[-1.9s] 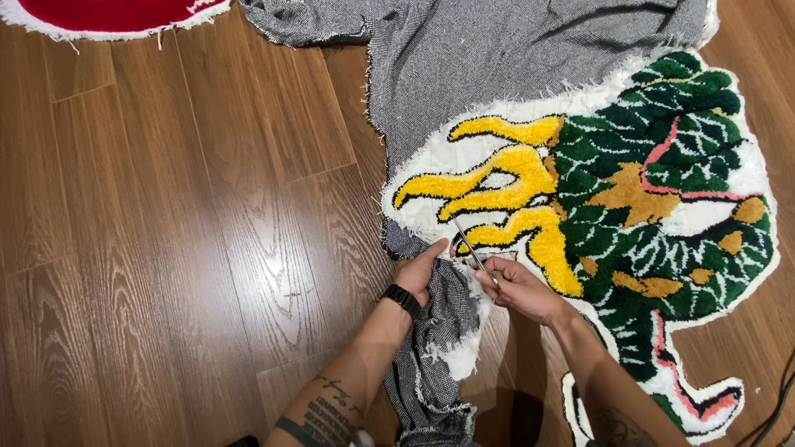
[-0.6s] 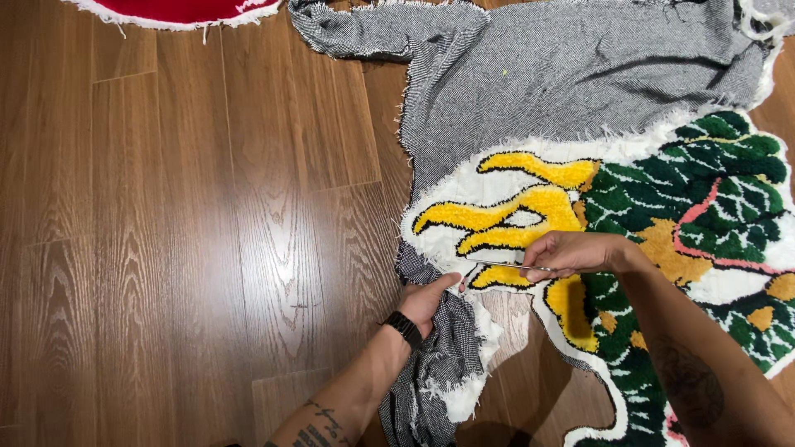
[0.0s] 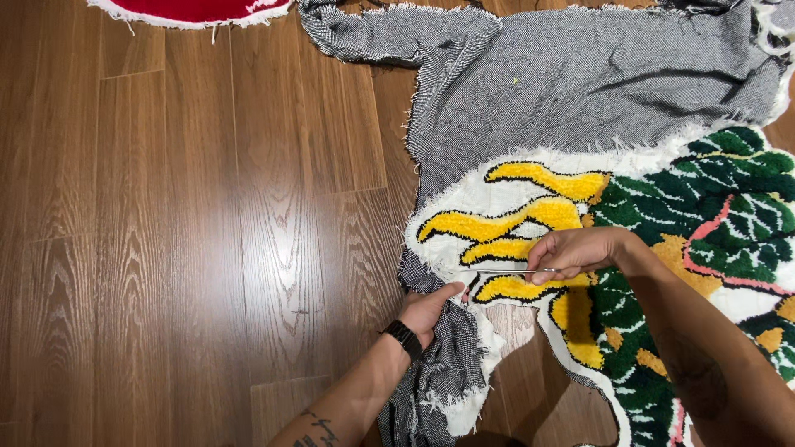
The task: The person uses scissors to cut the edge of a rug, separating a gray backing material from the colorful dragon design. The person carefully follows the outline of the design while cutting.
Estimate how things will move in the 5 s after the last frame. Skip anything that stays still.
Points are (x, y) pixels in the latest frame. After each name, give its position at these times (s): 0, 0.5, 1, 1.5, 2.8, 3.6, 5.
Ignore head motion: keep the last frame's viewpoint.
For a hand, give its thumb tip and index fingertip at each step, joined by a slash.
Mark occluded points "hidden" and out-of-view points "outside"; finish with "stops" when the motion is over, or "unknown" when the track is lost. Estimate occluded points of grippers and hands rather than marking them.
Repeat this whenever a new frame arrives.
metal scissors: (515, 271) (504, 273) (505, 275) (496, 282) (467, 307) (453, 316) (432, 305)
left hand: (466, 291)/(439, 299) (465, 294)/(441, 298) (457, 296)/(438, 301) (459, 261)/(438, 280) (451, 273)/(420, 287) (446, 273)/(421, 280) (444, 261)/(418, 267)
right hand: (533, 286)/(528, 281) (515, 282)/(526, 291) (511, 283)/(532, 297) (506, 288)/(521, 312) (465, 309)/(467, 332) (445, 306)/(443, 327) (429, 286)/(426, 317)

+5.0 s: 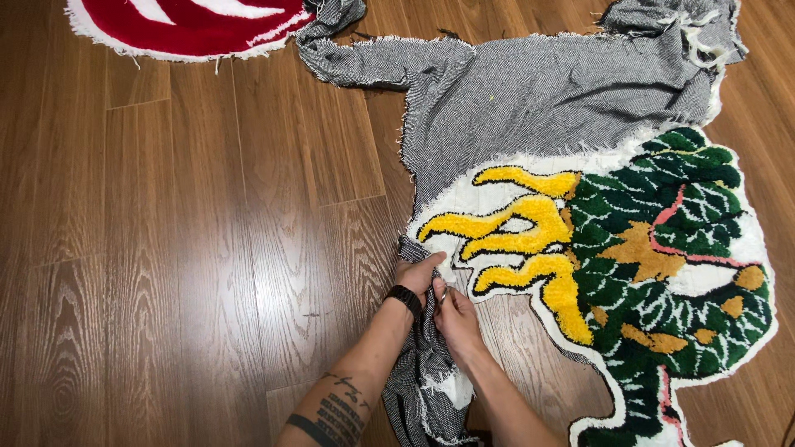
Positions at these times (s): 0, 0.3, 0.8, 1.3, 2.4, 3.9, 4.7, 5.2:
metal scissors: (442, 296) (444, 298) (468, 270) (481, 269) (491, 241) (484, 235) (482, 232) (475, 233)
left hand: (448, 257)/(423, 267) (447, 255)/(421, 267) (454, 249)/(416, 263) (452, 253)/(412, 268) (451, 260)/(422, 272) (441, 246)/(431, 230) stops
right hand: (438, 279)/(437, 307) (438, 283)/(436, 310) (468, 274)/(461, 299) (483, 274)/(487, 296) (501, 249)/(501, 265) (497, 240)/(496, 242) (498, 241)/(497, 238) (493, 240)/(492, 237)

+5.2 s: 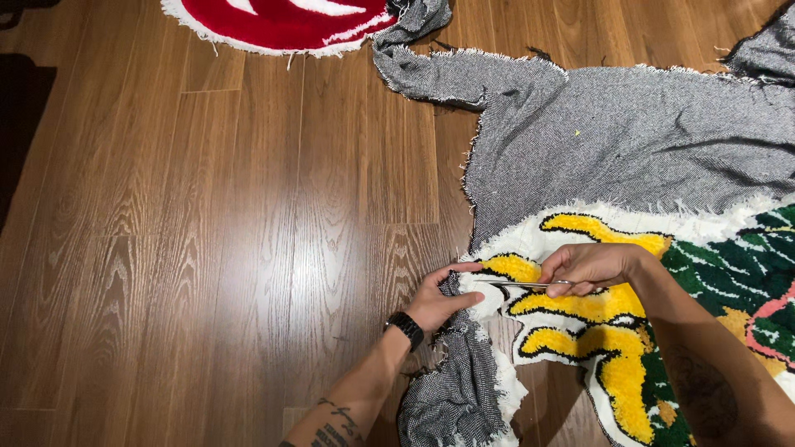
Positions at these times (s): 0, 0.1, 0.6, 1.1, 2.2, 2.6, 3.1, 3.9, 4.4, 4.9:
metal scissors: (527, 283) (524, 282) (517, 283) (512, 290) (487, 316) (486, 326) (479, 333) (476, 325) (474, 325) (469, 330)
left hand: (482, 301)/(479, 269) (482, 299)/(477, 268) (478, 303)/(475, 266) (472, 312)/(465, 264) (451, 283)/(435, 275) (463, 278)/(446, 284) (454, 287)/(432, 284) (456, 287)/(425, 281) (455, 287)/(428, 287) (454, 288)/(439, 286)
right hand: (547, 296)/(545, 291) (543, 297)/(542, 292) (538, 298)/(537, 294) (530, 305)/(524, 302) (496, 328)/(485, 336) (491, 337)/(476, 348) (481, 341)/(464, 352) (472, 332)/(457, 336) (469, 333)/(458, 343) (463, 339)/(458, 353)

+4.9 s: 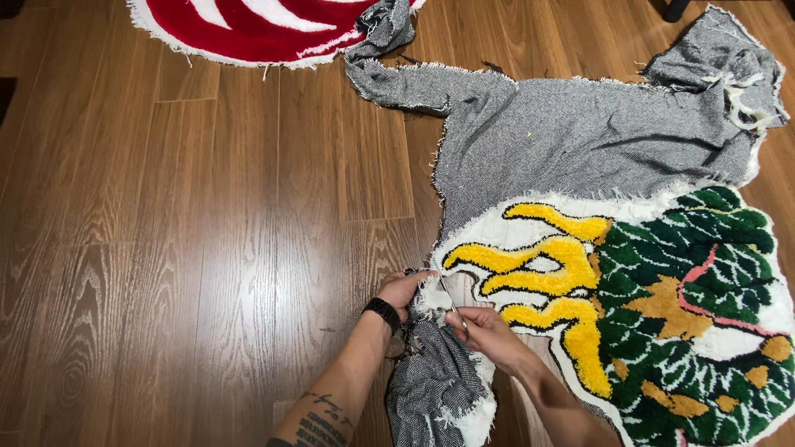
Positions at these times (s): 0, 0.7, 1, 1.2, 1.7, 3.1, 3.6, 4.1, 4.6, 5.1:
metal scissors: (455, 309) (446, 309) (448, 312) (451, 320) (645, 402) hidden (731, 297) (552, 397) (471, 446) outside
green and yellow dragon rug: (661, 320) (661, 320) (661, 320) (661, 320) (671, 315) (634, 252) (657, 262) (657, 269) stops
gray backing fabric: (530, 159) (531, 160) (530, 160) (532, 158) (549, 155) (470, 179) (485, 197) (484, 206) (466, 212) (459, 217)
left hand: (439, 273)/(423, 276) (434, 263)/(403, 265) (440, 254)/(406, 251) (436, 262)/(424, 262) (517, 258)/(521, 232) (583, 344)/(545, 294) (537, 377)/(533, 331) (493, 428)/(511, 411) (491, 375)/(426, 309) (460, 381)/(422, 349)
right hand: (450, 318)/(446, 332) (440, 313)/(433, 324) (442, 307)/(431, 326) (445, 331)/(435, 343) (615, 393)/(647, 409) (651, 292)/(691, 268) (700, 313)/(724, 309) (534, 426)/(540, 414) outside outside

